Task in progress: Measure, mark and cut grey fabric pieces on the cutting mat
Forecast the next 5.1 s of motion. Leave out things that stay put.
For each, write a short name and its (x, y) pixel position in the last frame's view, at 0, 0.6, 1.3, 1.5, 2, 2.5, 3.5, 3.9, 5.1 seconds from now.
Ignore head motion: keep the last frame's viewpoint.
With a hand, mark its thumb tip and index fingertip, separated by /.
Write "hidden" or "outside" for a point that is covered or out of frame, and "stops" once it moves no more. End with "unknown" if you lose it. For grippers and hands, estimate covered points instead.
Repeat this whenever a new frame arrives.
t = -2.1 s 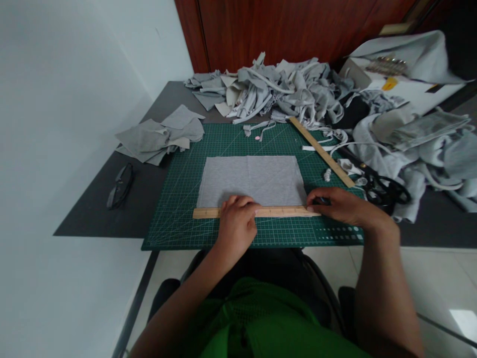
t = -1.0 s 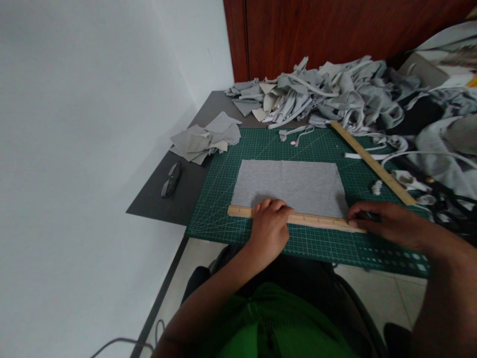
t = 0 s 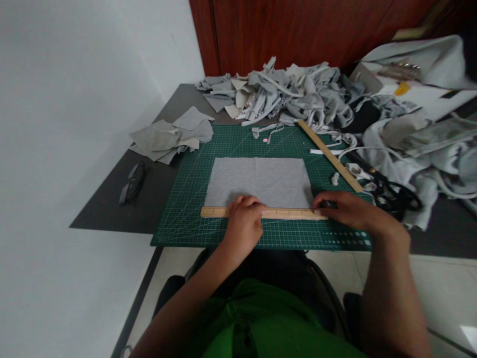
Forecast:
wooden ruler: (328, 154) (328, 154) (328, 154) (328, 154) (328, 154) (328, 154) (328, 154) (324, 148) (255, 173)
marking tool with a light blue tip: (328, 205) (331, 204) (325, 195) (311, 195) (291, 209) (288, 224) (377, 167) hidden hidden
left hand: (257, 212)/(269, 214) (257, 212)/(269, 213) (257, 212)/(269, 211) (259, 210)/(270, 214) (257, 211)/(265, 219) (256, 213)/(264, 221) (256, 214)/(263, 222) (255, 215)/(262, 222) (256, 222)/(265, 220)
right hand: (318, 212)/(316, 215) (318, 211)/(316, 214) (322, 197)/(312, 191) (308, 198)/(301, 196) (290, 210)/(283, 211) (292, 224)/(283, 223) (371, 168)/(376, 161) (331, 125)/(333, 136) (264, 176)/(256, 172)

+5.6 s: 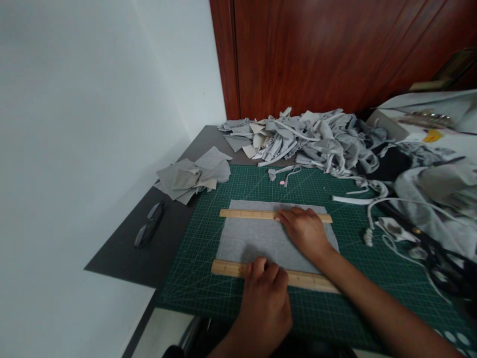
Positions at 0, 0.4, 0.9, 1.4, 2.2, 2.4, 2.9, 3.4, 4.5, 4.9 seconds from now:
wooden ruler: (275, 216) (273, 213) (274, 211) (275, 210) (278, 211) (278, 211) (274, 209) (272, 208) (276, 206) (276, 206)
left hand: (277, 290)/(287, 288) (277, 285)/(288, 286) (276, 284)/(288, 285) (278, 285)/(288, 287) (279, 279)/(286, 288) (284, 257)/(284, 255) (299, 216)/(299, 203) (300, 226)/(297, 208) (313, 236)/(303, 209) (311, 238)/(302, 209)
right hand: (281, 217)/(282, 215) (283, 226)/(275, 214) (287, 218)/(276, 207) (281, 228)/(277, 224) (300, 290)/(298, 286) (301, 292)/(298, 283) (299, 293)/(301, 281) (296, 297)/(300, 284) (305, 300)/(306, 290) (303, 295)/(307, 289)

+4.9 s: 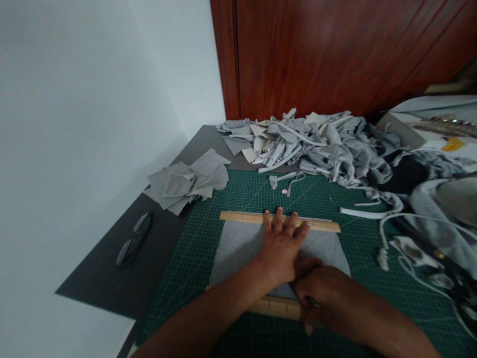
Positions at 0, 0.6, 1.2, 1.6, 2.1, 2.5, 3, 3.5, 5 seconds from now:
right hand: (310, 331)/(316, 326) (311, 338)/(313, 324) (307, 335)/(316, 322) (307, 335)/(315, 321) (307, 336)/(315, 323) (320, 233)/(317, 228) (341, 202)/(348, 201) (338, 199)/(347, 200) (296, 219)/(302, 217)

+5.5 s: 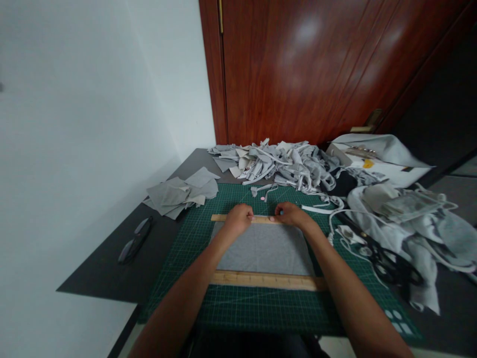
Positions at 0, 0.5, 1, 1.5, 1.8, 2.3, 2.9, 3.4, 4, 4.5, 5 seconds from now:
marking tool with a light blue tip: (280, 212) (261, 208) (258, 214) (261, 214) (268, 214) (288, 214) (297, 209) (262, 212) (260, 214) (274, 214) (295, 215)
right hand: (273, 219)/(276, 217) (262, 209)/(257, 210) (261, 214)/(253, 215) (266, 215)/(258, 216) (272, 214)/(265, 217) (290, 214)/(284, 217) (297, 209)/(290, 210) (266, 212)/(258, 212) (262, 215)/(255, 215) (277, 214)/(270, 216) (300, 215)/(292, 216)

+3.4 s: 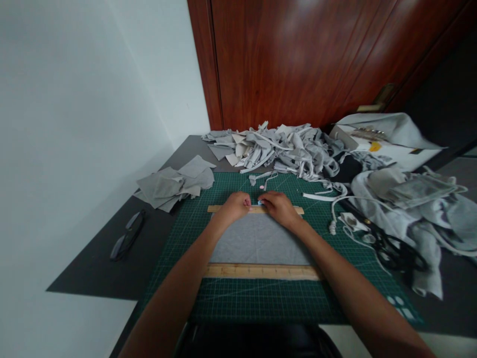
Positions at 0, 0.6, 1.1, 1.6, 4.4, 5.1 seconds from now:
marking tool with a light blue tip: (261, 202) (258, 204) (273, 204) (295, 204) (222, 204) (220, 204)
left hand: (248, 209)/(250, 209) (248, 209)/(250, 209) (248, 209)/(250, 209) (248, 209)/(249, 209) (277, 228)/(276, 219) (277, 227)/(276, 220)
right hand: (264, 201)/(256, 202) (261, 204)/(253, 205) (276, 204)/(269, 206) (300, 204)/(292, 205) (225, 204)/(221, 206) (224, 204)/(219, 207)

